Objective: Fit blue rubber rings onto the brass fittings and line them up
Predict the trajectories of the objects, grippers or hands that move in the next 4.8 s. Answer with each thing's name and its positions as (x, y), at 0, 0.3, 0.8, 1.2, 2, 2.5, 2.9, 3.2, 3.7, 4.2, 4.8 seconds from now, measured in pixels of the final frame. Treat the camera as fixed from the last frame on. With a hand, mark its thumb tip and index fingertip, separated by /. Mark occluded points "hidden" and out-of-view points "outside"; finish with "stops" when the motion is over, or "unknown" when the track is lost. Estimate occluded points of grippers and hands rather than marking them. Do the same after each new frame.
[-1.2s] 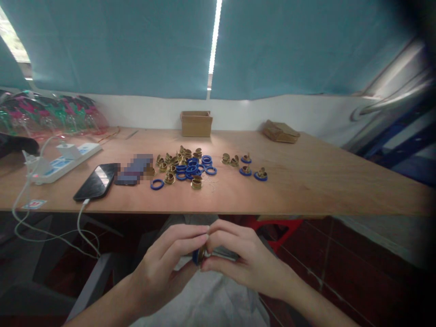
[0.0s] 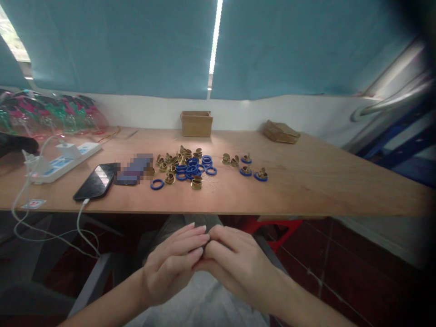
brass fitting: (202, 246) (202, 243) (203, 255) (200, 247) (186, 231) (193, 230) (246, 186) (252, 182) (259, 176) stops
blue rubber ring: (193, 251) (193, 249) (198, 255) (194, 247) (191, 222) (188, 229) (245, 191) (250, 187) (258, 182) stops
brass fitting: (196, 183) (196, 183) (196, 183) (196, 183) (196, 183) (196, 183) (196, 183) (196, 183) (196, 183) (197, 179) (204, 219)
blue rubber ring: hidden hidden hidden hidden hidden hidden hidden hidden hidden (186, 188) (192, 216)
left hand: (201, 261)/(206, 253) (202, 257)/(202, 238) (213, 267)/(209, 238) (206, 259)/(204, 231) (189, 229)/(197, 211) (198, 240)/(196, 211) (164, 194)/(164, 187) (173, 180)/(170, 171) (196, 170)/(196, 162) (189, 192)/(186, 181) (192, 225)/(193, 206)
right hand: (198, 256)/(206, 263) (200, 257)/(207, 244) (210, 240)/(214, 238) (211, 237)/(207, 242) (205, 229)/(204, 222) (203, 227)/(203, 234) (248, 180)/(251, 186) (241, 168)/(239, 169) (202, 167)/(198, 169) (193, 185)/(195, 182) (202, 224)/(197, 211)

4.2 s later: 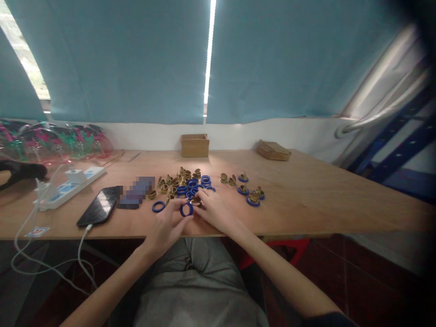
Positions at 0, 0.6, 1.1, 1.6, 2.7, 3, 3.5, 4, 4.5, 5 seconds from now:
brass fitting: (196, 201) (204, 242) (197, 250) (196, 255) (200, 260) (203, 254) (202, 256) (202, 250) (202, 254) (200, 254)
blue rubber ring: (187, 210) (193, 239) (197, 249) (196, 254) (199, 254) (202, 250) (202, 255) (202, 249) stops
left hand: (189, 214)/(186, 203) (193, 248)/(194, 229) (200, 259)/(200, 240) (204, 272)/(201, 244) (195, 258)/(204, 244) (198, 258)/(205, 250) (196, 253)/(200, 243) (199, 256)/(205, 239) (197, 256)/(203, 245) (195, 247)/(200, 248)
right hand: (193, 206)/(195, 203) (203, 247)/(198, 234) (208, 261)/(192, 245) (206, 258)/(198, 242) (207, 250)/(200, 250) (210, 245)/(203, 242) (208, 257)/(200, 237) (208, 248)/(203, 232) (209, 252)/(201, 235) (211, 254)/(200, 237)

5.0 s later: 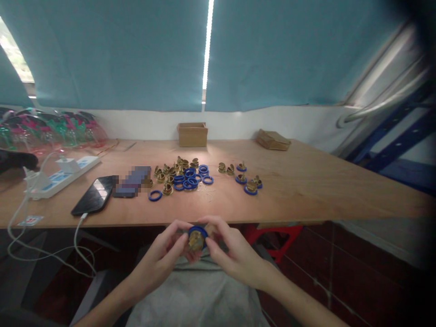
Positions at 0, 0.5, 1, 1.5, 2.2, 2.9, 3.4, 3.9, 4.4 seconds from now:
brass fitting: (196, 241) (197, 238) (195, 235) (187, 231) (189, 236) stops
blue rubber ring: (197, 236) (197, 232) (195, 230) (184, 234) (188, 239) stops
left hand: (191, 234)/(197, 234) (190, 231)/(193, 233) (189, 228)/(193, 229) (192, 233)/(193, 219) (194, 245)/(196, 225) (196, 248)/(198, 227) stops
right hand: (208, 240)/(197, 224) (207, 232)/(196, 221) (206, 232)/(199, 237) (203, 237)/(194, 228) (206, 198)/(206, 194) (211, 199)/(209, 195) (203, 200)/(202, 197) (199, 198)/(200, 199) (196, 202)/(202, 201)

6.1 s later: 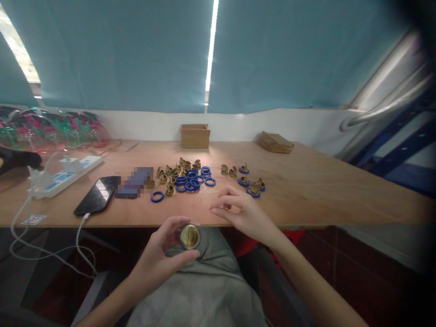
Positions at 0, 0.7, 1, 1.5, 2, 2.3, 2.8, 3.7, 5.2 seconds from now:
brass fitting: (190, 236) (185, 244) (184, 245) (183, 245) (182, 245) (189, 246) (194, 246) (190, 245) (193, 250)
blue rubber ring: (189, 237) (182, 253) (176, 251) (174, 249) (180, 247) (187, 248) (192, 247) (192, 246) (187, 252)
left hand: (196, 251)/(191, 223) (186, 240)/(192, 248) (197, 243)/(191, 263) (194, 240)/(190, 258) (192, 249)/(193, 242) (195, 259)/(200, 231) (202, 266)/(192, 241) (202, 267)/(198, 236) (186, 256)/(199, 241)
right hand: (211, 210)/(213, 214) (200, 243)/(214, 252) (196, 254)/(206, 260) (200, 251)/(204, 257) (202, 234)/(204, 245) (205, 227)/(209, 239) (205, 229)/(209, 237) (202, 253)/(206, 252) (202, 255)/(197, 262)

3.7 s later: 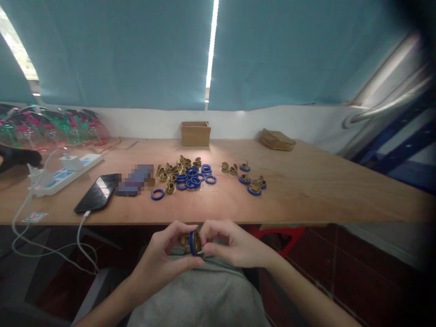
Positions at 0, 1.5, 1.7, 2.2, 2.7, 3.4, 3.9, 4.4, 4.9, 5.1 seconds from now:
brass fitting: (191, 243) (193, 247) (194, 248) (193, 249) (201, 256) (200, 257) (186, 237) (194, 240) (226, 199) (245, 194)
blue rubber ring: (193, 243) (188, 249) (189, 249) (189, 249) (195, 256) (195, 257) (194, 237) (201, 244) (224, 204) (244, 200)
left hand: (202, 264)/(198, 234) (186, 254)/(199, 239) (185, 252)/(200, 240) (198, 266)/(199, 234) (204, 277)/(205, 242) (202, 277)/(205, 242) (193, 247)/(197, 221) (184, 251)/(199, 227) (186, 230)/(187, 219) (170, 209)/(171, 206)
right hand: (203, 251)/(207, 250) (202, 252)/(197, 260) (203, 251)/(199, 259) (197, 257)/(197, 254) (203, 251)/(202, 238) (202, 251)/(199, 239) (210, 231)/(212, 230) (192, 249)/(194, 245) (229, 204)/(228, 207) (249, 193)/(249, 196)

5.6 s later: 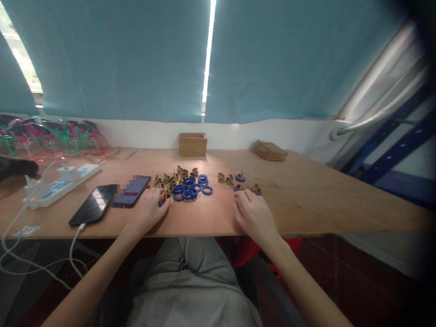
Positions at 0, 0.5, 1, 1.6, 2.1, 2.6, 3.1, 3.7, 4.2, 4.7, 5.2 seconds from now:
brass fitting: (166, 195) (166, 196) (171, 217) (176, 230) (190, 238) (196, 240) (200, 248) (196, 240) (199, 240) (198, 239) (202, 242)
blue rubber ring: hidden (194, 192) (200, 196) (192, 232) (191, 237) (195, 239) (200, 246) (196, 238) (198, 236) (197, 235) (200, 239)
left hand: (169, 198)/(167, 194) (172, 200)/(169, 195) (176, 223)/(174, 212) (187, 234)/(185, 223) (200, 249)/(195, 226) (196, 243)/(200, 229) (200, 248)/(203, 236) (198, 238)/(201, 225) (199, 240)/(205, 232) (200, 239)/(202, 234) (201, 239)/(209, 243)
right hand: (237, 201)/(235, 201) (196, 197)/(194, 195) (200, 201)/(198, 201) (189, 246)/(193, 217) (187, 253)/(185, 228) (192, 256)/(189, 235) (193, 268)/(198, 240) (206, 239)/(199, 231) (207, 233)/(204, 225) (207, 237)/(199, 220) (209, 239)/(205, 224)

